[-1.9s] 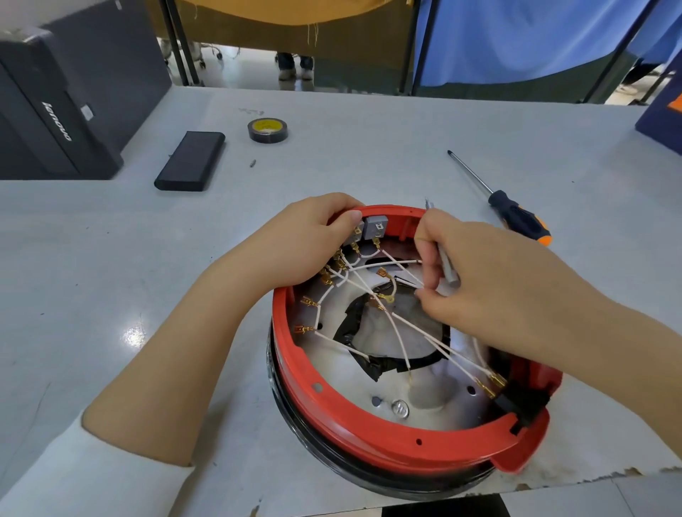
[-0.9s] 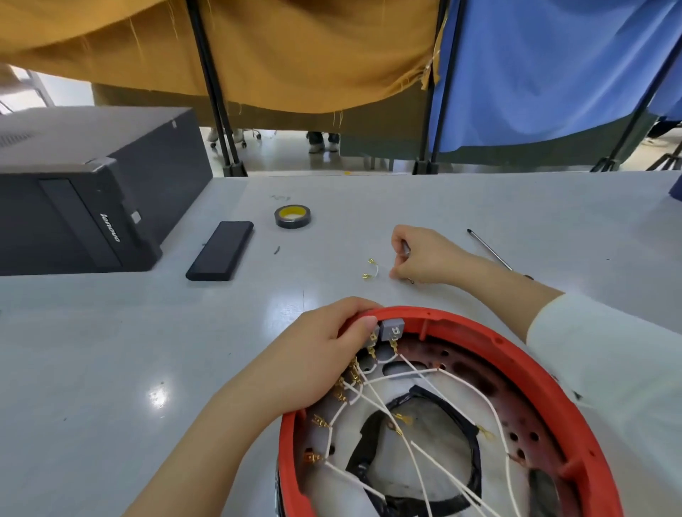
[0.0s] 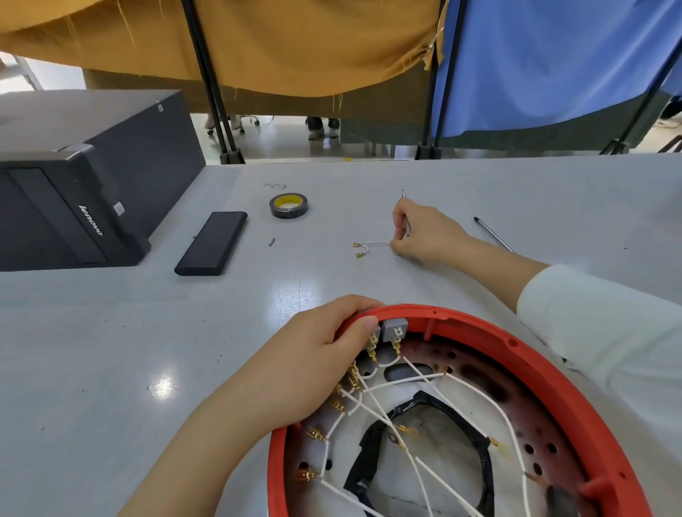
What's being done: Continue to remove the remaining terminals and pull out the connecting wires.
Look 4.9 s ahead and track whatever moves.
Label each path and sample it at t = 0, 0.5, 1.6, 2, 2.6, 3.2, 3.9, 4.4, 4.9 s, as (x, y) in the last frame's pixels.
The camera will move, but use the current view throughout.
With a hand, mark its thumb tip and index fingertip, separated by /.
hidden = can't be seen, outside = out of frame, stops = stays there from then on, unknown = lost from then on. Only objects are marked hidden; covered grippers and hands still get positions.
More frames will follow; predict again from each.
round red and black cooker base: (450, 437) (436, 457) (443, 475) (450, 474) (450, 476) (451, 471) (453, 469) (441, 476) (446, 475)
slim gray precision screwdriver: (406, 222) (421, 268) (439, 293) (451, 301) (438, 300) (418, 278) (457, 272) (411, 374) (449, 358)
long white wire with brass terminals: (403, 446) (403, 446) (403, 446) (403, 446) (403, 446) (403, 446) (403, 446) (397, 454) (412, 382)
left hand: (374, 310)/(398, 309) (390, 293)/(401, 292) (372, 301)/(391, 298) (376, 310)/(395, 299) (376, 309)/(395, 302) (372, 307)/(390, 295) (374, 308)/(390, 296) (374, 307)/(386, 289) (374, 306)/(386, 290)
right hand: (397, 241)/(396, 228) (379, 305)/(394, 284) (419, 264)/(405, 305) (403, 295)/(431, 310) (392, 299)/(415, 311) (382, 272)/(403, 300) (410, 263)/(405, 286) (373, 388)/(407, 385) (410, 378)/(424, 386)

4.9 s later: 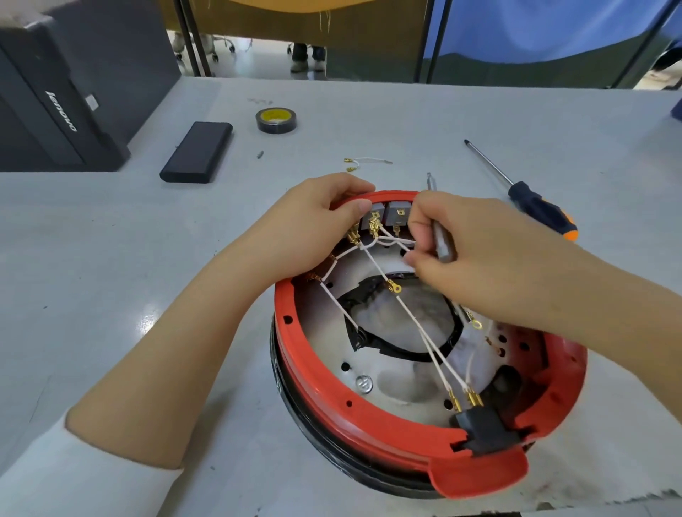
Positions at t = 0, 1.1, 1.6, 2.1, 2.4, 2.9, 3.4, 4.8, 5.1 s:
round red and black cooker base: (426, 341) (429, 332) (436, 308) (434, 294) (435, 296) (426, 324) (425, 338) stops
slim gray precision screwdriver: (439, 229) (526, 146) (427, 134) (410, 131) (409, 131) (441, 143) (422, 179) (428, 182) (412, 171)
long white wire with brass terminals: (405, 247) (427, 171) (372, 148) (369, 153) stops
left hand: (369, 197)/(380, 186) (376, 175)/(381, 187) (361, 193)/(374, 188) (362, 193)/(376, 187) (360, 195)/(376, 185) (365, 189)/(378, 189) (360, 193)/(373, 196) (368, 190)/(383, 189) (374, 189)/(391, 197)
right hand: (401, 253)/(415, 251) (467, 166)/(494, 166) (406, 145)/(417, 139) (398, 152)/(398, 144) (402, 151)/(398, 145) (395, 128)/(401, 172) (411, 142)/(393, 183) (382, 184)/(415, 194) (363, 182)/(393, 202)

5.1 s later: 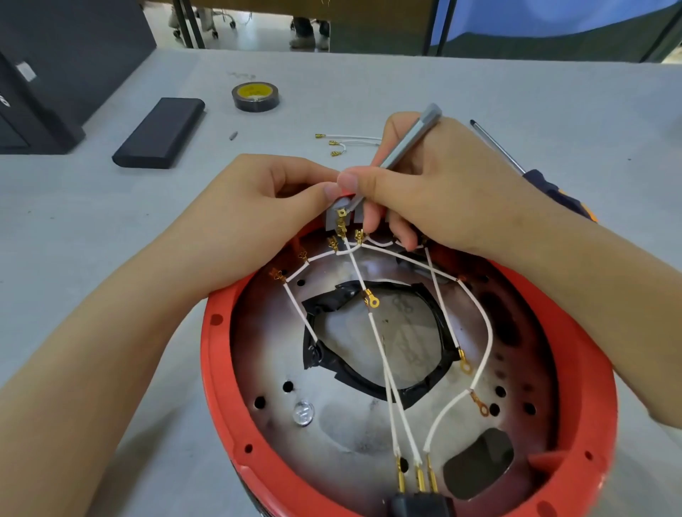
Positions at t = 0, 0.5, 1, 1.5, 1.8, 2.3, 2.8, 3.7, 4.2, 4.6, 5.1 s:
slim gray precision screwdriver: (394, 157) (399, 152) (413, 165) (395, 175) (390, 179) (394, 177) (386, 178) (392, 171) (395, 168) (377, 155) (388, 159)
left hand: (347, 179)/(368, 190) (340, 180)/(365, 179) (335, 180)/(354, 176) (336, 178)/(357, 174) (335, 179)/(355, 173) (335, 178)/(356, 176) (333, 178)/(353, 174) (334, 178)/(356, 175) (335, 179)/(358, 177) (338, 178)/(360, 184) (335, 176)/(359, 177)
right hand: (331, 170)/(370, 196) (349, 162)/(378, 173) (359, 129)/(400, 173) (368, 118)/(407, 169) (360, 123)/(401, 172) (368, 125)/(402, 175) (359, 120)/(395, 175) (347, 118)/(378, 174) (353, 123)/(384, 183) (346, 111)/(373, 161) (352, 106)/(369, 169)

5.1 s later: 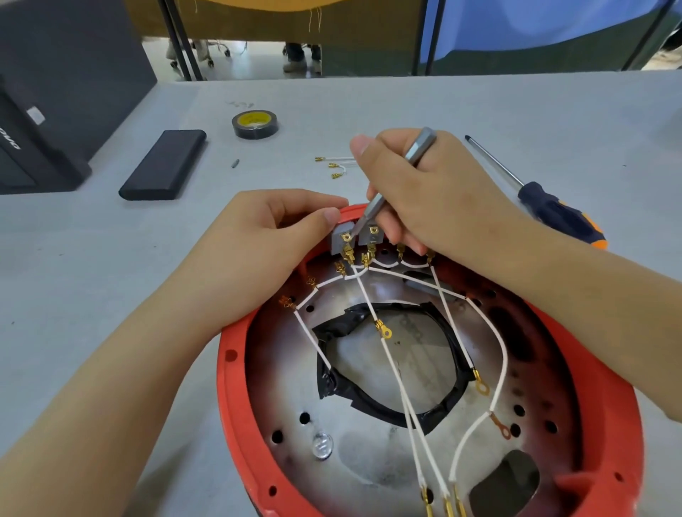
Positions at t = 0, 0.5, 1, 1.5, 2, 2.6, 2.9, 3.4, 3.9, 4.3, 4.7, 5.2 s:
round red and black cooker base: (428, 378) (431, 373) (430, 392) (420, 395) (425, 393) (433, 370) (436, 370) (434, 381) (413, 402) (408, 385) (404, 391) (404, 389)
slim gray precision screwdriver: (392, 183) (386, 184) (433, 190) (385, 289) (415, 269) (436, 138) (394, 150) (437, 151) (414, 192) (505, 149) (445, 200) (450, 203)
white wire with brass ring terminal: (364, 293) (365, 300) (360, 322) (360, 315) (360, 302) (395, 162) (364, 176) stops
left hand: (341, 203)/(364, 201) (342, 203)/(364, 202) (345, 205)/(363, 210) (340, 210)/(359, 203) (337, 208)/(358, 203) (339, 209)/(360, 205) (337, 210)/(358, 206) (348, 221)/(363, 204) (334, 221)/(337, 200) (335, 227)/(344, 190) (337, 229)/(349, 191) (342, 230)/(351, 194)
right hand: (354, 136)/(374, 194) (351, 134)/(379, 192) (360, 154)/(355, 221) (332, 323)/(366, 299) (377, 286)/(402, 288) (403, 171)/(417, 154) (378, 174)/(380, 161) (382, 187)/(403, 173) (378, 235)/(396, 218) (427, 100)/(388, 167) (398, 170)/(414, 195) (402, 185)/(441, 207)

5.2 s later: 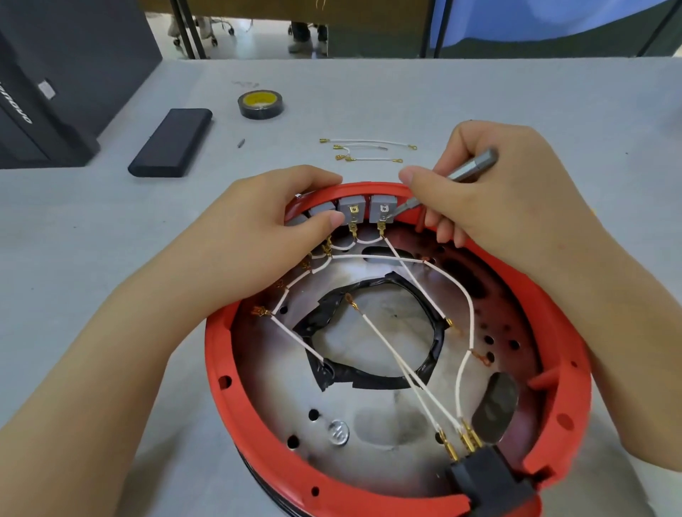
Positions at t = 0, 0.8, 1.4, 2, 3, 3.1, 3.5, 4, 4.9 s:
slim gray precision screwdriver: (448, 181) (430, 169) (431, 171) (430, 176) (426, 167) (424, 163) (428, 165) (413, 170) (406, 158)
right hand: (402, 163)/(438, 185) (383, 167)/(409, 189) (394, 137)/(426, 172) (397, 157)/(434, 185) (402, 147)/(429, 172) (406, 150)/(431, 166) (406, 132)/(441, 166) (397, 144)/(422, 165) (371, 147)/(410, 163)

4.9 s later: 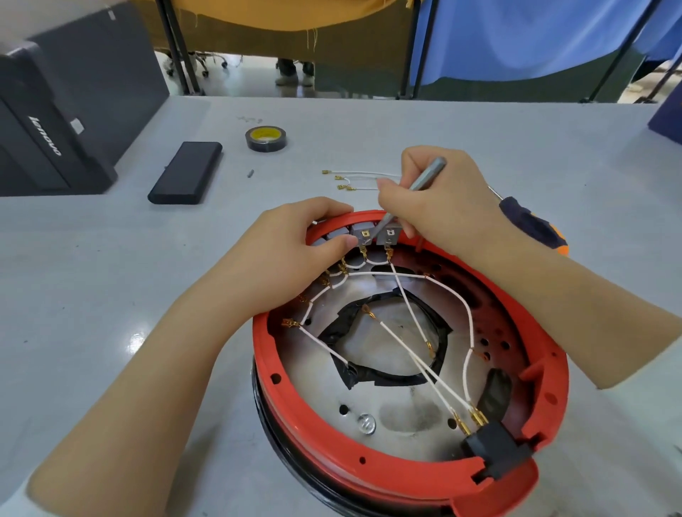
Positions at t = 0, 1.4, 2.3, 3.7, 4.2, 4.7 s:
round red and black cooker base: (409, 365) (410, 363) (410, 362) (411, 366) (409, 364) (410, 379)
slim gray precision screwdriver: (409, 192) (403, 196) (402, 196) (390, 200) (408, 199) (407, 197)
looped white wire with several brass terminals: (397, 281) (399, 284) (397, 285) (397, 290) (397, 291) (407, 304)
left hand: (357, 232)/(358, 206) (360, 232)/(362, 208) (354, 231)/(359, 207) (360, 229)/(358, 203) (342, 222)/(342, 198) (357, 229)/(360, 227)
right hand: (380, 182)/(414, 196) (375, 190)/(402, 203) (373, 186)/(403, 201) (370, 188)/(393, 201) (385, 172)/(418, 192) (369, 180)/(409, 199)

